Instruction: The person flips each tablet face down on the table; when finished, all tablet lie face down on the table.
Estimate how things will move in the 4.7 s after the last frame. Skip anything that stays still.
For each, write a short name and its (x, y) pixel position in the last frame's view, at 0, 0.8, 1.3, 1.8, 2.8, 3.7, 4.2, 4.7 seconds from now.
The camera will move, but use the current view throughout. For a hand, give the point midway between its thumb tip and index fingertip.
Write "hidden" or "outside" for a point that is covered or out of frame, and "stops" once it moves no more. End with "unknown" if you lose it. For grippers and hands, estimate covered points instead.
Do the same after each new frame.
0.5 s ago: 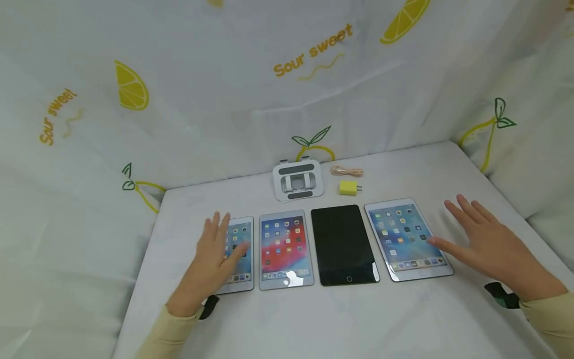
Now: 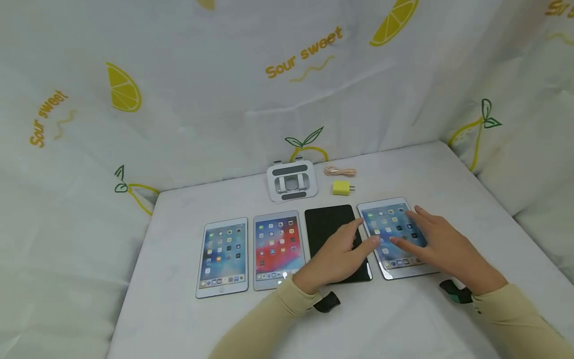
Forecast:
large gold tablet with blue screen: (398, 238) (398, 238) (397, 236) (397, 237) (385, 230) (373, 228) (380, 228) (399, 229)
left hand: (377, 228) (396, 231) (391, 227) (385, 222) (380, 209) (377, 207) (379, 210) (389, 223)
right hand: (409, 228) (407, 231) (406, 229) (402, 229) (384, 225) (379, 219) (387, 213) (419, 212)

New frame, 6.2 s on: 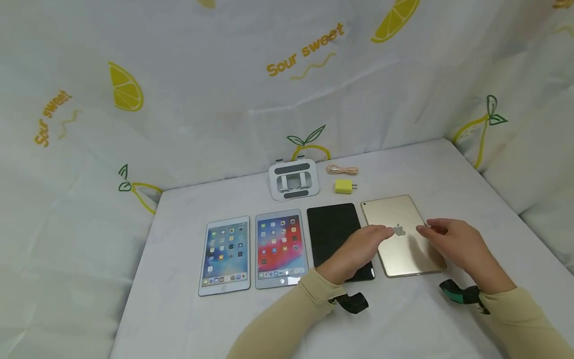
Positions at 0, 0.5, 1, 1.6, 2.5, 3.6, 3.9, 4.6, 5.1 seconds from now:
gray tablet with black screen: (340, 242) (340, 242) (340, 242) (339, 243) (335, 239) (328, 237) stops
left hand: (400, 231) (335, 220) (333, 228) (328, 223) (314, 213) (315, 208) (315, 207) (315, 208) (322, 213)
right hand: (433, 226) (367, 218) (347, 226) (345, 226) (336, 227) (326, 222) (324, 221) (321, 221) (326, 218)

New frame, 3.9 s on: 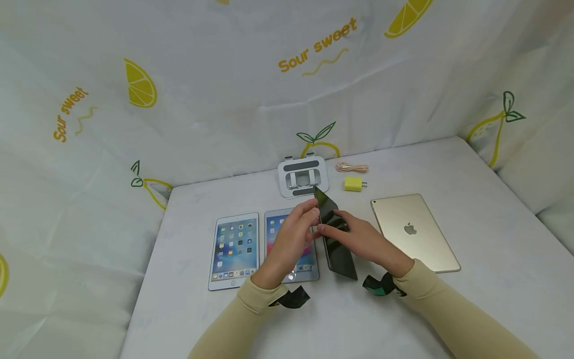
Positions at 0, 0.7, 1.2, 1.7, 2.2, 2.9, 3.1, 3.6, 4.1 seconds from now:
gray tablet with black screen: (335, 233) (331, 234) (334, 233) (353, 233) (358, 239) (355, 240) stops
left hand: (325, 204) (325, 204) (332, 209) (337, 221) (338, 224) (334, 221) (333, 221) (333, 220) (328, 218)
right hand: (334, 218) (331, 218) (336, 215) (369, 214) (383, 224) (382, 231) (380, 231) (373, 235) (366, 233)

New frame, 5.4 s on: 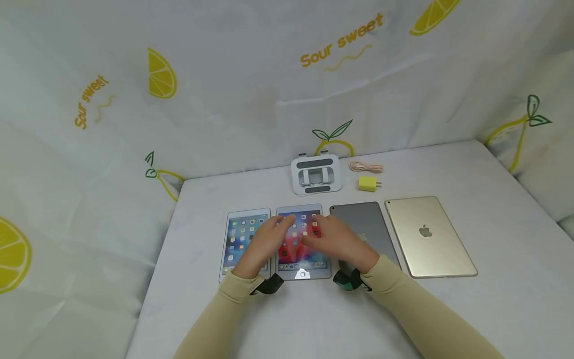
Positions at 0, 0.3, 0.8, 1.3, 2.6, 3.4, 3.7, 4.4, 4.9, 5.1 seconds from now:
gold tablet with red screen: (302, 241) (302, 242) (302, 241) (302, 237) (302, 232) (297, 231) (298, 232) (316, 234) (315, 240) (313, 240)
left hand: (296, 218) (293, 216) (290, 213) (288, 209) (296, 205) (297, 205) (300, 207) (314, 223) (309, 222) (305, 222)
right hand: (313, 231) (312, 231) (312, 231) (311, 229) (302, 219) (300, 219) (301, 218) (328, 217) (333, 224) (333, 226)

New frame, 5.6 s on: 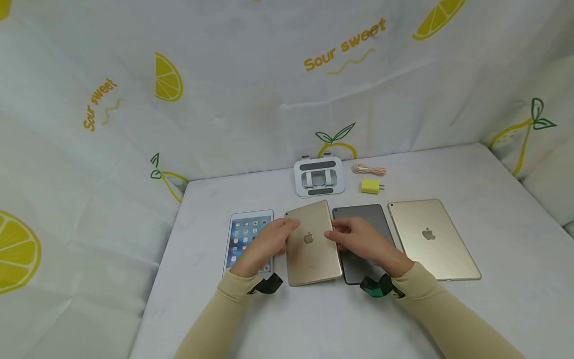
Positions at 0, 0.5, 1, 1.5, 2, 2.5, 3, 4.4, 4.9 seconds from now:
small gold tablet with blue screen: (248, 246) (248, 246) (248, 246) (248, 246) (248, 246) (248, 246) (248, 246) (254, 236) (257, 234)
left hand: (304, 222) (302, 223) (301, 225) (302, 226) (289, 227) (246, 238) (244, 236) (245, 215) (250, 214)
right hand: (334, 232) (334, 235) (331, 239) (328, 245) (310, 234) (261, 237) (260, 238) (258, 231) (257, 228)

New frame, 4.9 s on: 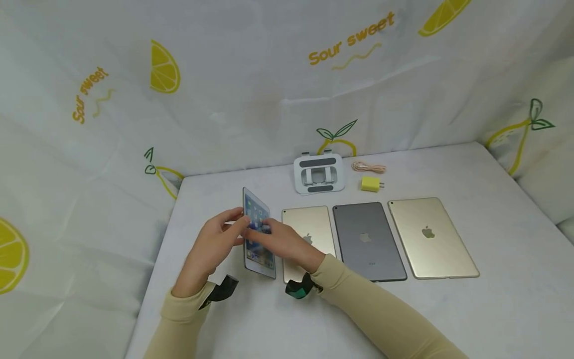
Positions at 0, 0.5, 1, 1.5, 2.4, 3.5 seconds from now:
small gold tablet with blue screen: (258, 233) (255, 234) (261, 234) (272, 235) (265, 238) (253, 245)
left hand: (252, 212) (253, 211) (259, 210) (267, 218) (262, 218) (249, 224)
right hand: (258, 227) (255, 228) (262, 219) (279, 222) (282, 226) (275, 245)

